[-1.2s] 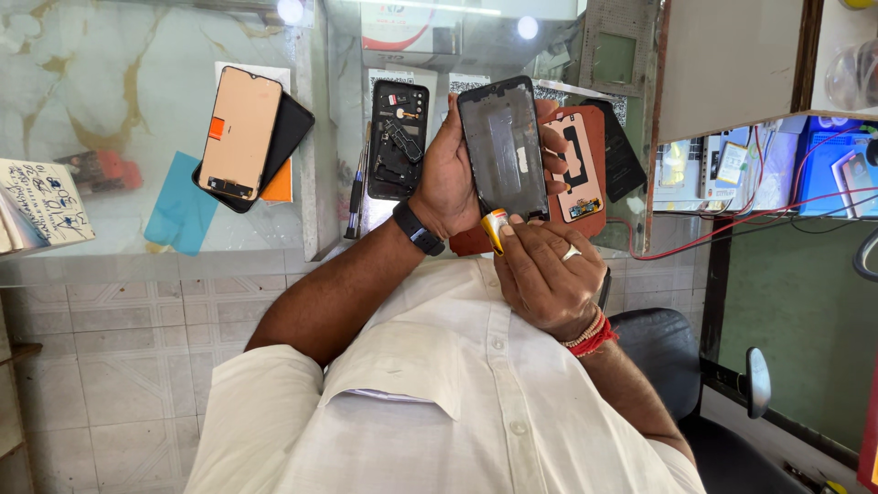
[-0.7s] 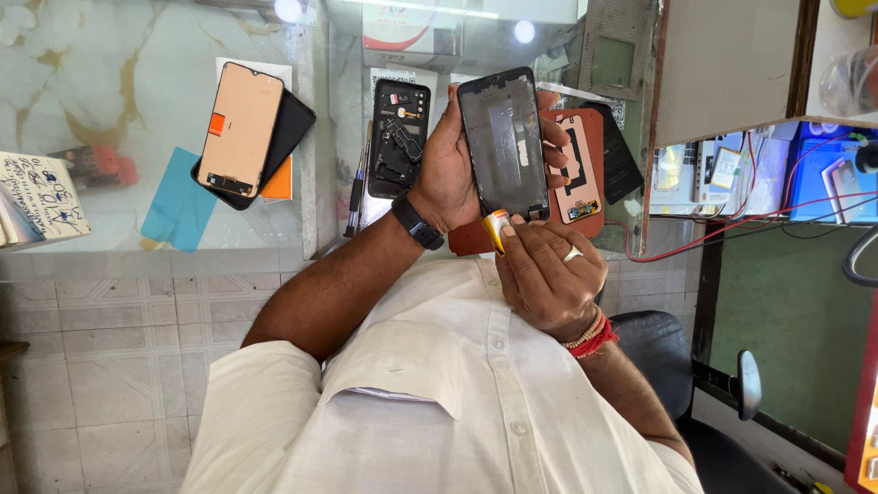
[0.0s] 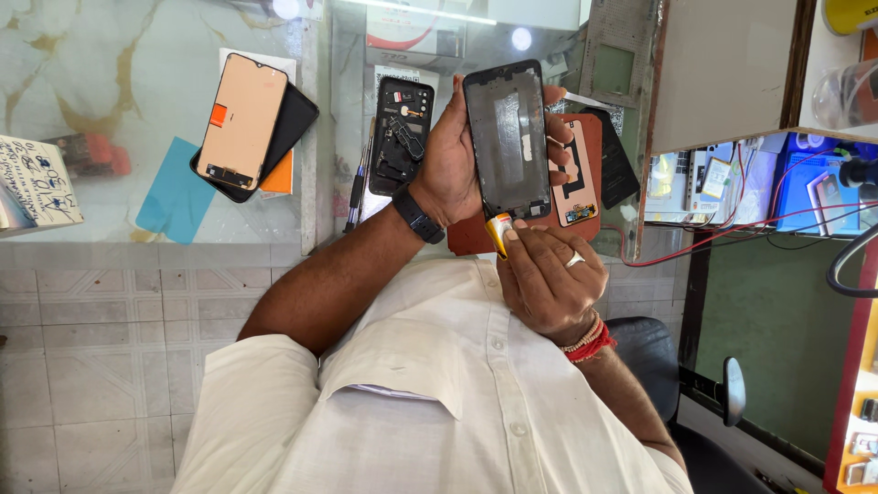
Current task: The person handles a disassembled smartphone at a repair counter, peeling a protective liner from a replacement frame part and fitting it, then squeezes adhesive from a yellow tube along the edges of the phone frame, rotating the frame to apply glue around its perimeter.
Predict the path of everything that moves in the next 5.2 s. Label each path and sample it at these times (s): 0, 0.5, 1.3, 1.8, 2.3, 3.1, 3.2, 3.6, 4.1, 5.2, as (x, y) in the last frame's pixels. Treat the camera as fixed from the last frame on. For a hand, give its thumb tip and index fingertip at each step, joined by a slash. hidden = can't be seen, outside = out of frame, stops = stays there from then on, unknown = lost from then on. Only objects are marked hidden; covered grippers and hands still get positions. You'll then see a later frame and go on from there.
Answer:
black phone frame with grey metal plate: (508, 139) (506, 134) (510, 126) (516, 126) (520, 133) (475, 101) (480, 107) (483, 107) (486, 105) (490, 111)
left hand: (452, 73)/(558, 90) (450, 68)/(558, 82) (449, 55)/(564, 72) (458, 53)/(566, 86) (473, 55)/(574, 99) (407, 43)/(522, 57) (413, 44)/(526, 63) (418, 47)/(529, 67) (421, 47)/(532, 66) (431, 58)/(534, 70)
right hand: (506, 242)/(510, 232) (506, 241)/(510, 232) (507, 243)/(513, 236) (508, 246)/(511, 237) (503, 247)/(505, 238) (512, 225)/(525, 215) (508, 221)/(521, 213) (496, 223)/(511, 213) stops

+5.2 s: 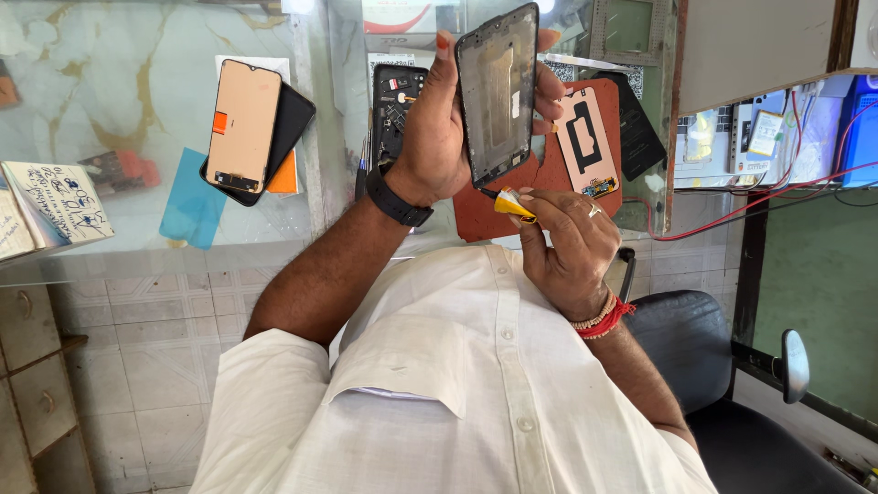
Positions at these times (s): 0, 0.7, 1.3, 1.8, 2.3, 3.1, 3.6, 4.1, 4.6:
yellow glue tube: (513, 206) (513, 205) (514, 203) (517, 201) (518, 200) (517, 201) (523, 197) stops
right hand: (509, 208)/(526, 199) (511, 208)/(527, 200) (518, 205)/(527, 197) (521, 205)/(529, 195) (523, 203)/(531, 194) (522, 203)/(531, 195) (525, 199)/(536, 192) (529, 198)/(537, 190) (532, 196)/(540, 189)

